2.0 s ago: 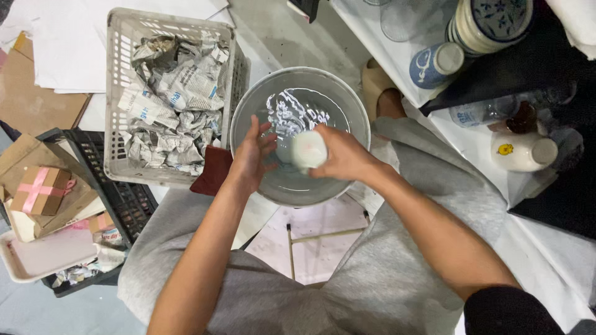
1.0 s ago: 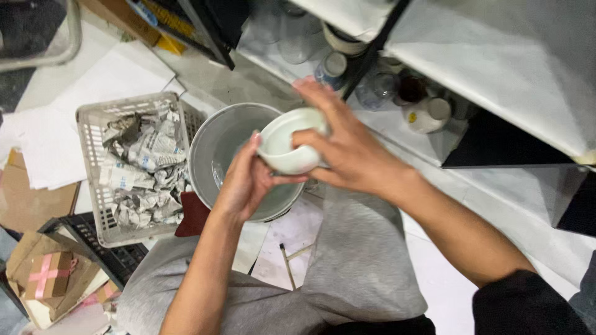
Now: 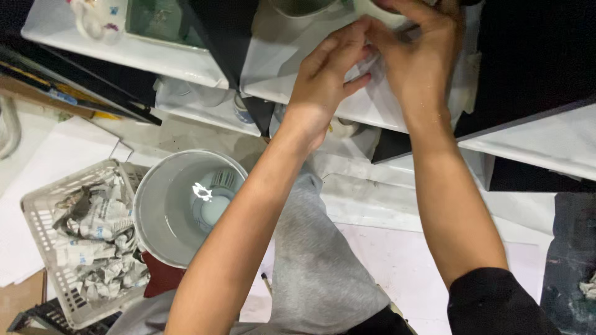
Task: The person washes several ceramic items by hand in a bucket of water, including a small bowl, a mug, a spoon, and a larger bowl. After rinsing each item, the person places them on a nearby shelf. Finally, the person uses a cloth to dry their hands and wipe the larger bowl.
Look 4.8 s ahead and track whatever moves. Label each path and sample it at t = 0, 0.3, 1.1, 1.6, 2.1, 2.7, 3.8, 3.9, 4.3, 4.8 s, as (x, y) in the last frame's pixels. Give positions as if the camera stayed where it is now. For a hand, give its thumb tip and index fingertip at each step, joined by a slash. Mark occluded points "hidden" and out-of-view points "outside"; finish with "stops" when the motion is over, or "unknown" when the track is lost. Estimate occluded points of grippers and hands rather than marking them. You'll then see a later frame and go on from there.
blue and white floral bowl: hidden hidden (227, 186) (239, 191) (240, 193) (239, 191) (213, 179) (216, 180) (223, 177) (228, 178)
left hand: (354, 35)/(369, 20) (261, 103)/(285, 88) (220, 176)/(221, 176) (227, 186)/(225, 193) (225, 190)/(225, 195) (224, 196)/(222, 198) (208, 187)/(203, 191) (215, 190)/(210, 189) (215, 187)/(212, 192) (221, 185)/(222, 189)
right hand: (370, 25)/(385, 3) (366, 51)/(397, 12) (228, 174)/(233, 173) (243, 190)/(247, 183) (244, 187)/(252, 183) (245, 183)/(253, 176) (225, 204)/(210, 175) (230, 203)/(208, 178) (236, 191)/(214, 185) (230, 201)/(224, 184)

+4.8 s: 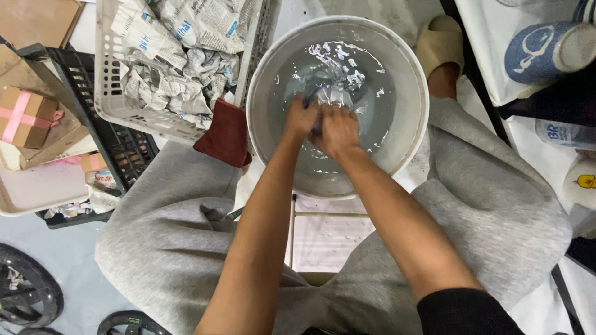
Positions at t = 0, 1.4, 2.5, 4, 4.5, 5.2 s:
blue and white floral bowl: (331, 104) (316, 129) (322, 117) (311, 111) (310, 106) (315, 118)
left hand: (315, 102)/(309, 102) (295, 106)/(295, 120) (292, 97)/(300, 107) (299, 83)/(323, 101) (307, 92)/(315, 95) (316, 99)/(320, 101)
right hand: (313, 137)/(324, 112) (319, 113)/(321, 120) (333, 92)/(321, 97) (300, 102)/(303, 101) (318, 90)/(308, 97) (313, 120)/(308, 121)

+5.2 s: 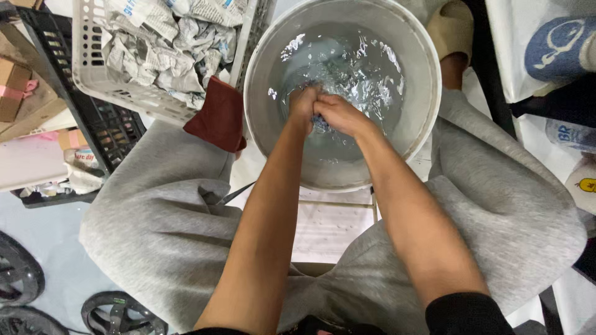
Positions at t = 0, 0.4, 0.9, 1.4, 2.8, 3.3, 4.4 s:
blue and white floral bowl: (317, 107) (333, 95) (344, 85) (325, 84) (335, 94) (339, 106) (320, 73)
left hand: (318, 87)/(321, 89) (308, 96)/(313, 74) (325, 82)/(318, 81) (307, 96)/(307, 75) (341, 130)/(343, 114) (327, 89)/(328, 88) (297, 80)/(312, 39)
right hand: (316, 108)/(310, 109) (328, 129)/(320, 120) (334, 122)/(326, 87) (314, 119)/(328, 106) (356, 82)/(357, 86) (357, 81)/(364, 89) (345, 101)/(363, 62)

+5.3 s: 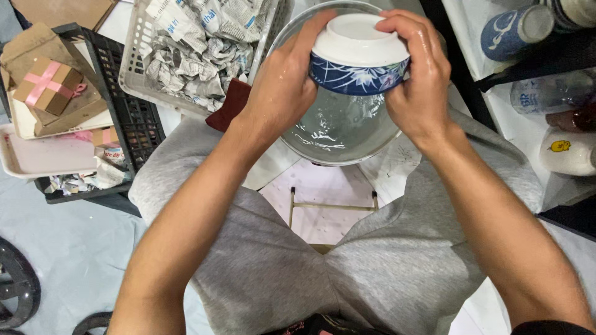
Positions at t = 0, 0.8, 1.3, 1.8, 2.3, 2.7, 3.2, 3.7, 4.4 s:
blue and white floral bowl: (359, 56) (348, 78) (357, 83) (373, 74) (355, 88) (347, 106) (337, 110) (301, 56) outside
left hand: (302, 69)/(327, 10) (303, 91)/(327, 31) (329, 93)/(328, 59) (324, 68)/(318, 42) (322, 74)/(318, 61) (319, 76)/(315, 70) (320, 99)/(321, 81) (283, 81)/(290, 73) outside
right hand: (386, 63)/(384, 31) (375, 85)/(376, 46) (390, 84)/(389, 64) (395, 69)/(391, 78) (367, 87)/(368, 98) (363, 100)/(368, 89) (358, 96)/(358, 107) (360, 83)/(371, 83) (320, 115)/(310, 106)

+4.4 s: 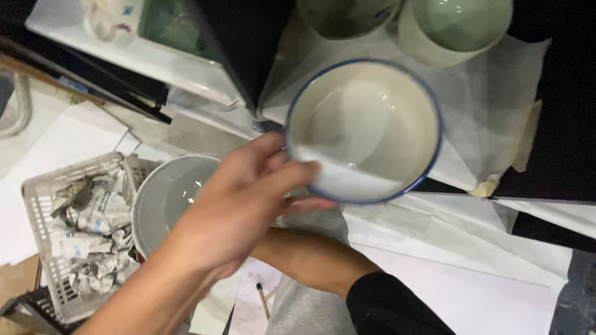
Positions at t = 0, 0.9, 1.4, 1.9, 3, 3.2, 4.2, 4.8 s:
blue and white floral bowl: (363, 132) (517, 107) (408, 134) hidden hidden hidden hidden hidden
small ribbed gray-green bowl: hidden (226, 180) (226, 180) (226, 180) (248, 172) (250, 172) (232, 182) (218, 194)
left hand: (308, 168)/(316, 141) (475, 127)/(457, 125) (343, 172)/(349, 139) (205, 214)/(202, 201) (244, 217)/(245, 212) (243, 216)/(245, 211) (227, 226)/(229, 217) (238, 214)/(211, 202)
right hand: (186, 243)/(182, 240) (199, 245)/(198, 236) (206, 254)/(205, 243) (260, 212)/(251, 198) (255, 178)/(243, 170) (256, 179)/(245, 170) (255, 186)/(231, 166) (225, 212)/(214, 180)

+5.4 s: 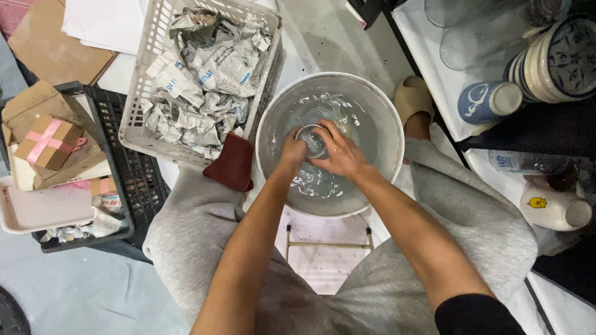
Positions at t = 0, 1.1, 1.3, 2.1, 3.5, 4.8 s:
small ribbed gray-green bowl: (313, 141) (319, 130) (313, 136) (314, 130) (317, 115) (307, 151)
left hand: (305, 144)/(305, 124) (311, 129)/(311, 118) (307, 129)/(307, 119) (311, 124)/(316, 123) (329, 130)/(327, 95) (299, 164)/(293, 159)
right hand: (310, 162)/(314, 131) (321, 163)/(320, 154) (314, 167)/(315, 153) (307, 154)/(316, 148) (349, 92)/(334, 117) (311, 178)/(304, 175)

